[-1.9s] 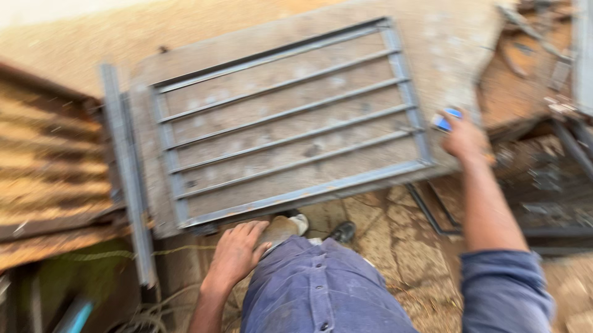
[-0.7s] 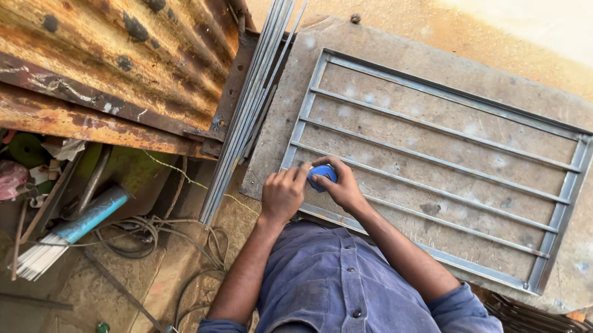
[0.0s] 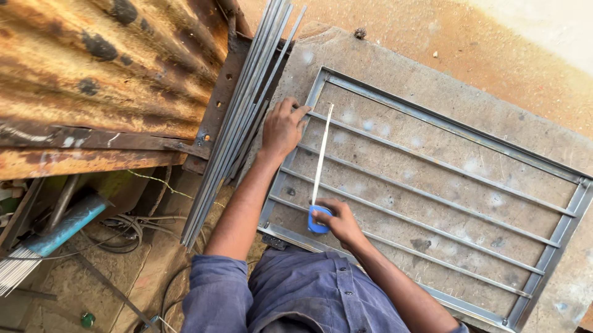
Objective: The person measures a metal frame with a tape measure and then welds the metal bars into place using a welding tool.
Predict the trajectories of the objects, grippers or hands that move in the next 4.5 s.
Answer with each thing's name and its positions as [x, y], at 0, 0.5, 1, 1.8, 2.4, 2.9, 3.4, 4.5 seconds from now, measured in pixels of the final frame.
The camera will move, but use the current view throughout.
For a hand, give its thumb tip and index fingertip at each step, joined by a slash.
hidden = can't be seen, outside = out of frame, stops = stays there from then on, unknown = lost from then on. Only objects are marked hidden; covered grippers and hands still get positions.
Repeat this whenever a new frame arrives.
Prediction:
blue tape measure: [320, 219] [307, 189] [309, 190] [308, 196] [296, 216] [294, 220] [364, 136] [311, 104]
left hand: [306, 123]/[307, 111] [302, 113]/[308, 110] [304, 108]/[308, 106] [300, 135]/[301, 120] [296, 147]/[297, 139] [298, 145]/[298, 136] [277, 147]/[277, 132] [270, 177]/[274, 177]
right hand: [314, 213]/[314, 202] [304, 182]/[301, 176] [306, 181]/[303, 176] [304, 190]/[301, 183] [293, 208]/[290, 202] [291, 212]/[287, 206] [355, 142]/[349, 138] [316, 121]/[298, 122]

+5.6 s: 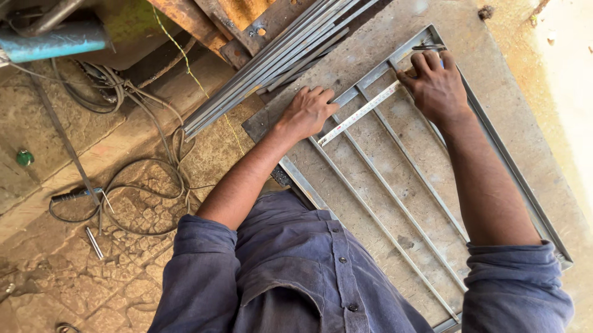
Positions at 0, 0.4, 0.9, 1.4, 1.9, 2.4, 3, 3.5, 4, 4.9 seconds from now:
blue tape measure: [422, 67] [423, 65] [447, 80] [293, 202] [296, 189] [296, 189] [314, 169] [313, 168] [314, 167] [340, 143]
left hand: [320, 106]/[329, 108] [329, 99]/[332, 104] [333, 99]/[336, 100] [351, 100]/[363, 91] [354, 89]/[356, 88] [356, 91]/[359, 88] [354, 93]/[361, 85] [377, 68]/[378, 66] [377, 69]/[381, 64] [375, 73]/[381, 63]
right hand: [414, 82]/[397, 75] [413, 80]/[397, 74] [440, 89]/[431, 82] [294, 194]/[295, 184] [298, 182]/[297, 174] [298, 180]/[297, 174] [315, 161]/[313, 154] [314, 160]/[313, 152] [314, 161]/[313, 152] [343, 133]/[340, 129]

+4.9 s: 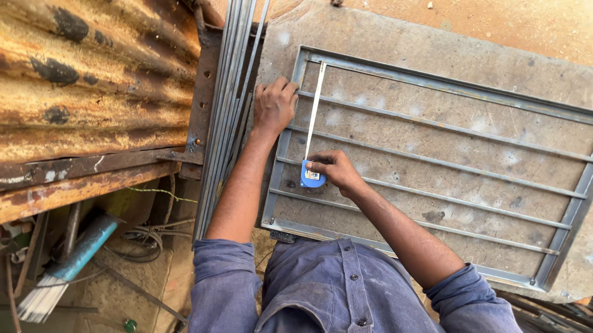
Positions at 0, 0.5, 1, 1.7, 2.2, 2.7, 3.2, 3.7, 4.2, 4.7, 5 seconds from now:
blue tape measure: [313, 174] [359, 207] [438, 262] [512, 272] [511, 264] [505, 264] [504, 278] [489, 287] [491, 285] [487, 284] [485, 282]
left hand: [297, 97]/[295, 86] [351, 153]/[334, 156] [430, 162]/[417, 171] [509, 157]/[513, 129] [492, 136]/[494, 130] [482, 126]/[483, 129] [508, 149]/[521, 130] [477, 167]/[479, 157] [477, 165]/[477, 157] [477, 163]/[476, 156] [479, 163]/[481, 155]
right hand: [308, 165]/[306, 161] [348, 206]/[349, 194] [420, 258]/[431, 234] [510, 268]/[512, 261] [509, 261]/[510, 253] [502, 262]/[504, 254] [503, 273]/[503, 265] [489, 285]/[489, 276] [489, 283]/[490, 275] [485, 283]/[487, 274] [482, 281]/[487, 273]

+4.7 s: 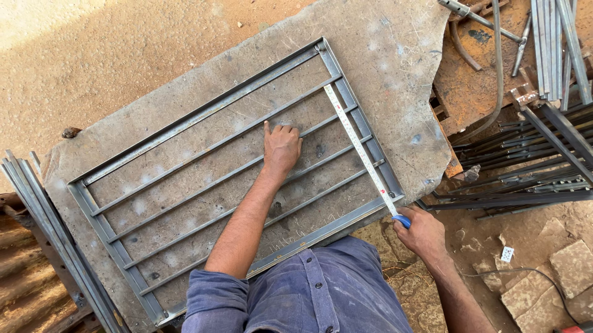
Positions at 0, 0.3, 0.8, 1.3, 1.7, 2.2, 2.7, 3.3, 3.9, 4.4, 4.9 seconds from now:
blue tape measure: [402, 221] [400, 221] [426, 247] [418, 244] [418, 245] [425, 251] [435, 274] [430, 268] [438, 272] [350, 193] [283, 89]
left hand: [300, 140]/[294, 136] [299, 140]/[294, 134] [318, 173]/[310, 156] [309, 169]/[303, 167] [308, 168]/[302, 167] [307, 166]/[302, 164] [326, 197]/[317, 184] [322, 193]/[315, 190] [337, 200]/[325, 182] [352, 169]/[358, 175] [296, 98]/[293, 93]
right hand: [397, 223]/[399, 211] [395, 223]/[399, 209] [421, 248]/[422, 236] [413, 247]/[416, 236] [413, 248]/[415, 236] [420, 253]/[423, 242] [431, 277]/[432, 264] [424, 271]/[428, 262] [428, 272]/[432, 261] [347, 202]/[365, 177] [386, 225]/[397, 210]

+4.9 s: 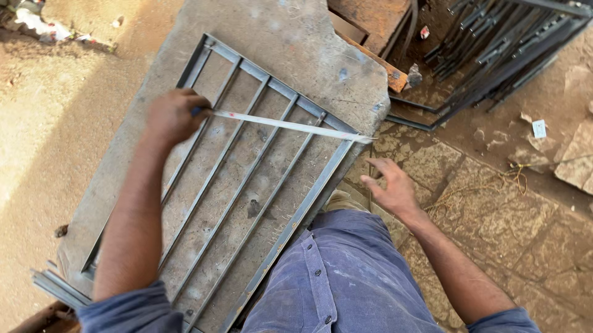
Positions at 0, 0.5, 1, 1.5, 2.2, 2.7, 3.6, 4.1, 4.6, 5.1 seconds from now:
blue tape measure: [196, 111] [203, 76] [200, 76] [174, 143] [354, 110] [360, 112] stops
left hand: [211, 113]/[208, 109] [211, 83]/[209, 77] [211, 84]/[208, 79] [216, 145]/[196, 106] [312, 164]/[293, 139] [322, 134]/[314, 126] [321, 126]/[314, 127] [323, 126]/[311, 122] [294, 106]/[288, 104] [294, 105]/[287, 105]
right hand: [363, 180]/[369, 161] [389, 197]/[396, 183] [385, 191]/[393, 179] [373, 164]/[376, 149] [354, 118]/[355, 97] [358, 119]/[360, 96] stops

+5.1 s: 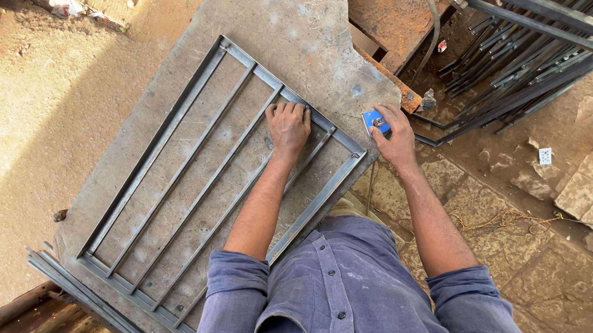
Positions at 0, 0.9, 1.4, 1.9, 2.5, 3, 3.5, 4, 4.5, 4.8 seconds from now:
blue tape measure: [376, 123] [381, 107] [381, 107] [381, 107] [381, 107] [381, 107] [381, 107] hidden hidden hidden
blue and black welding electrode holder: hidden hidden outside outside [538, 73] [450, 227] [301, 303] [343, 259] [330, 290] [315, 317]
left hand: [308, 110]/[301, 109] [297, 152]/[287, 144] [300, 170]/[288, 165] [296, 172]/[285, 167] [314, 213]/[300, 203] [299, 307]/[286, 296] outside outside outside outside
right hand: [373, 132]/[377, 107] outside outside outside [558, 102]/[547, 92] [447, 245]/[421, 221] [303, 303]/[301, 310] [340, 250]/[346, 268] [326, 287]/[335, 294] [313, 319]/[325, 320]

